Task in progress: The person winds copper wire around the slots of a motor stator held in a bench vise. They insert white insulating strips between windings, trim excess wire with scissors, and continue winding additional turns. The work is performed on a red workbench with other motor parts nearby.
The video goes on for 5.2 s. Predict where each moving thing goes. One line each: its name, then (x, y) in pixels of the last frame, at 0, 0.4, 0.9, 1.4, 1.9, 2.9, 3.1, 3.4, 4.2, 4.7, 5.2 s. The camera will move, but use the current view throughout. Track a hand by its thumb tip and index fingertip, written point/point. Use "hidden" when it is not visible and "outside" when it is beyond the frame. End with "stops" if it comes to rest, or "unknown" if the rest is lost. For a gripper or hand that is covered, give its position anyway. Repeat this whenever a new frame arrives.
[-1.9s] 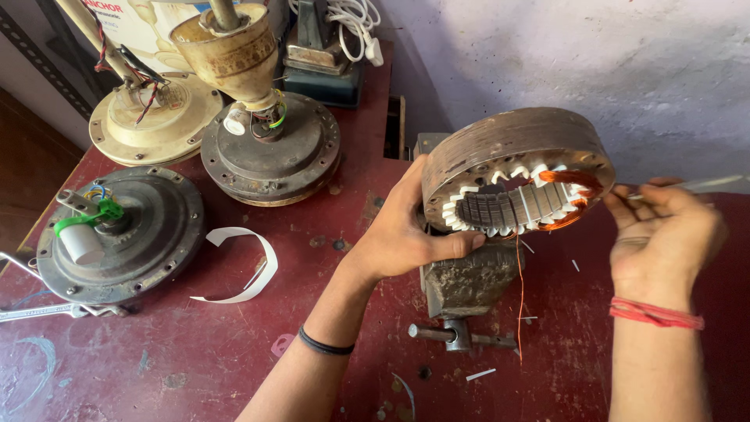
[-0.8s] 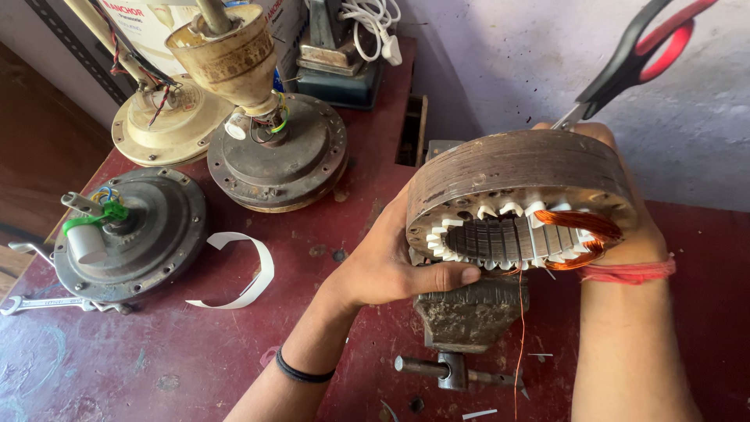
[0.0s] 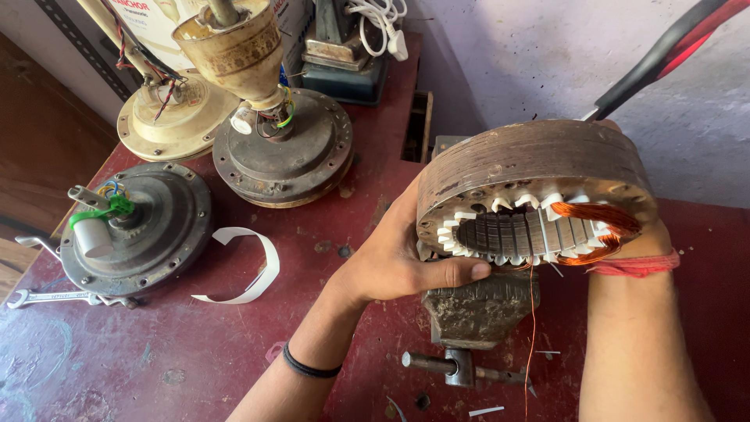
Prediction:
red and black scissors: (627, 87) (617, 76) (587, 71) (662, 61) (606, 312) (591, 380) stops
loose copper wire strand: (533, 322) (533, 322) (533, 322) (533, 322) (533, 322) (538, 354) (536, 355) (533, 356) (536, 390) (529, 357) (505, 373)
left hand: (481, 277)/(473, 166) (481, 274)/(475, 167) (484, 271)/(478, 165) (485, 271)/(487, 165) (479, 270)/(481, 162) (484, 265)/(489, 183) (479, 266)/(488, 183) (479, 265)/(486, 176) (485, 258)/(482, 180) (482, 257)/(485, 196) (480, 256)/(481, 183)
right hand: (586, 164)/(562, 142) (583, 166)/(564, 151) (581, 167)/(567, 160) (628, 125)/(617, 127) (591, 359)/(600, 366) (530, 268)/(537, 196) (527, 272)/(531, 205) (526, 269)/(535, 197) (536, 283)/(557, 258) outside (543, 357)/(570, 327)

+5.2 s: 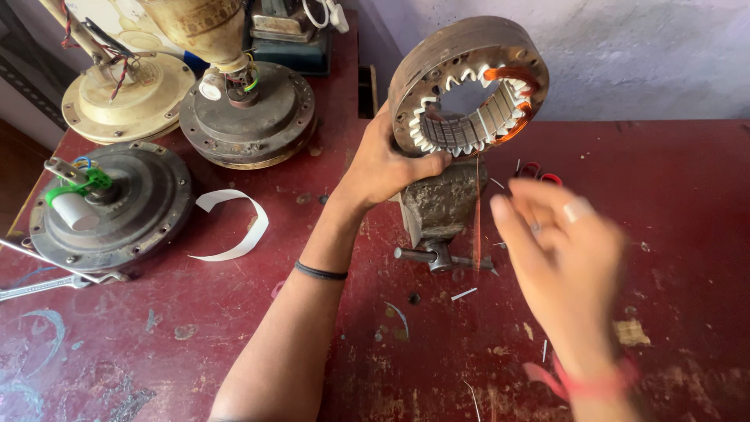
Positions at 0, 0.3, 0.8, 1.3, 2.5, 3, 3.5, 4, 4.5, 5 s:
red and black scissors: (539, 176) (539, 176) (539, 176) (539, 176) (539, 176) (539, 176) (539, 176) (539, 176) (548, 225) (709, 170)
loose copper wire strand: (477, 234) (508, 353) (484, 231) (488, 293) (449, 205) (470, 194) (481, 208) (491, 256) (493, 309) (493, 309)
left hand: (446, 161)/(438, 107) (445, 163)/(438, 107) (446, 163)/(439, 98) (446, 162)/(439, 99) (445, 169)/(436, 96) (439, 179)/(435, 106) (438, 181)/(433, 98) (445, 181)/(422, 106) (445, 170)/(422, 105) (450, 171)/(435, 119)
right hand: (501, 211)/(515, 188) (495, 177)/(494, 174) (523, 313)/(528, 305) (486, 175)/(493, 165) (469, 149)/(476, 96) (481, 166)/(485, 106) (484, 175)/(481, 135) (488, 174)/(488, 112) (531, 260)/(557, 250) (599, 222)/(591, 219)

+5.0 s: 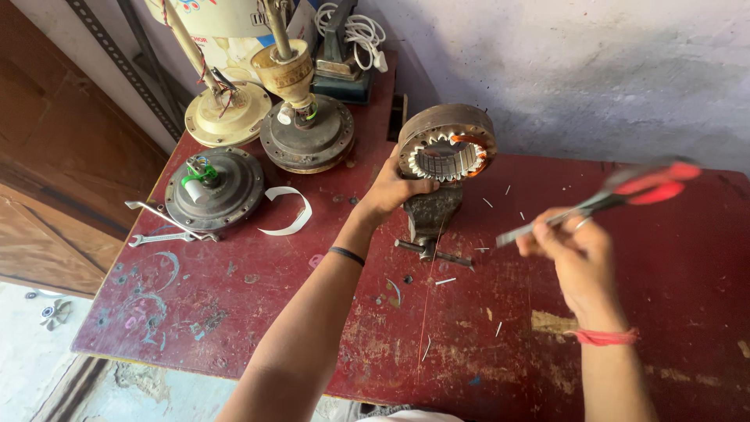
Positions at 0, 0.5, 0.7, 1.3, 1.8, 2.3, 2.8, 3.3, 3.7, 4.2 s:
red and black scissors: (598, 202) (489, 136) (485, 137) (499, 157) (511, 207) (548, 238) (535, 246) stops
loose copper wire strand: (432, 267) (432, 267) (432, 267) (432, 267) (440, 254) (440, 261) (440, 261) (453, 247) (457, 272) (452, 259)
right hand: (537, 230)/(532, 228) (461, 164)/(456, 162) (458, 167)/(455, 166) (470, 176)/(463, 173) (482, 194)/(470, 185) (522, 257)/(519, 265) (469, 185)/(499, 126) (460, 184)/(474, 144) (465, 200)/(473, 193) (449, 328)/(454, 329)

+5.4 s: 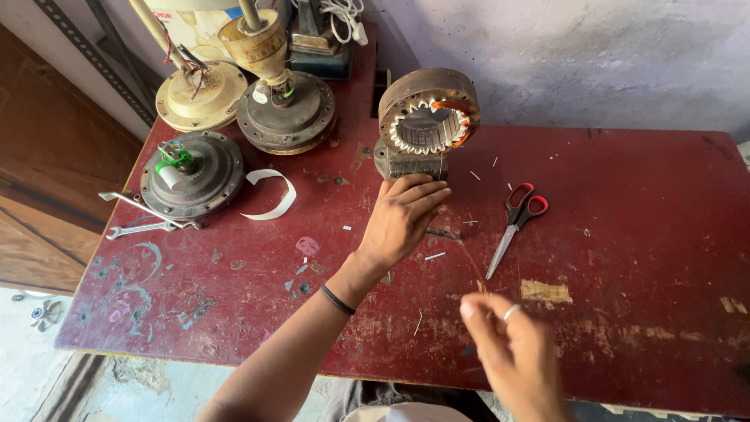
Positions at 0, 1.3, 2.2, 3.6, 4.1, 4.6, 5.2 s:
loose copper wire strand: (465, 252) (446, 251) (452, 276) (450, 279) (452, 282) (454, 286) (448, 281)
left hand: (443, 211)/(449, 188) (426, 160)/(416, 162) (399, 74)/(429, 109) (391, 155)/(417, 132) (425, 160)/(424, 126) (419, 162)/(419, 131) (417, 165)/(416, 121)
right hand: (468, 307)/(464, 309) (447, 174)/(449, 173) (435, 144)/(441, 143) (424, 165)/(426, 156) (434, 167)/(440, 152) (444, 172)/(452, 168) (435, 152)/(443, 161)

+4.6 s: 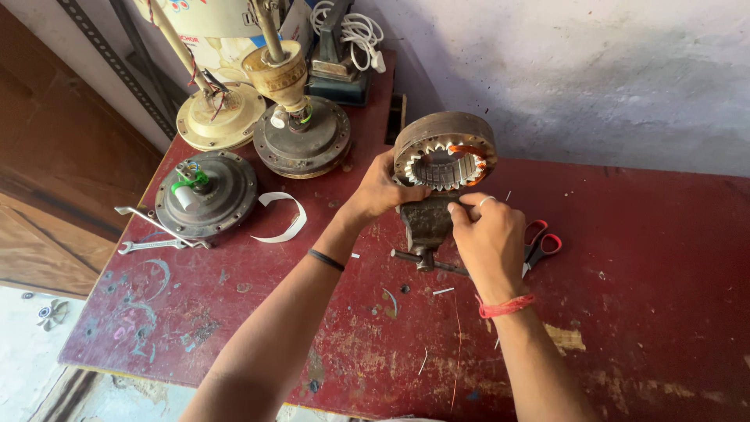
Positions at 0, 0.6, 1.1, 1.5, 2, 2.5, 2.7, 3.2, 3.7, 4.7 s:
loose copper wire strand: (458, 322) (453, 319) (454, 308) (454, 296) (451, 279) (450, 278) (450, 280) (450, 281) (456, 247) (458, 242)
right hand: (453, 206)/(461, 201) (445, 187)/(453, 195) (450, 190)/(457, 198) (451, 185)/(457, 195) (453, 191)/(457, 196) (452, 197)/(449, 203) (450, 197)/(448, 208) (456, 197)/(453, 208) (462, 193)/(481, 173) (448, 194)/(449, 163)

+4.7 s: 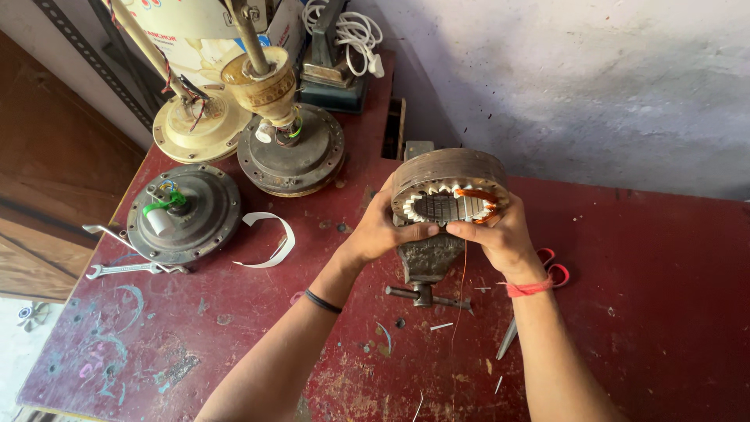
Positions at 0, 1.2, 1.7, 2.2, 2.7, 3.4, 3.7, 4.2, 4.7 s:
loose copper wire strand: (463, 281) (467, 286) (465, 348) (469, 277) (471, 266) (468, 279) (464, 296) (463, 273) (457, 285)
left hand: (436, 233)/(430, 173) (432, 236)/(434, 192) (432, 234)/(430, 180) (431, 231)/(421, 172) (431, 230)/(421, 163) (432, 231)/(432, 180) (429, 227)/(422, 168) (428, 222)/(429, 187) (426, 220)/(427, 184)
right hand: (453, 227)/(455, 191) (455, 231)/(460, 195) (471, 245)/(472, 249) (472, 245)/(505, 193) (454, 227)/(460, 184) (459, 230)/(473, 185) (461, 238)/(479, 215) (468, 290)/(463, 293) (493, 353)/(499, 333)

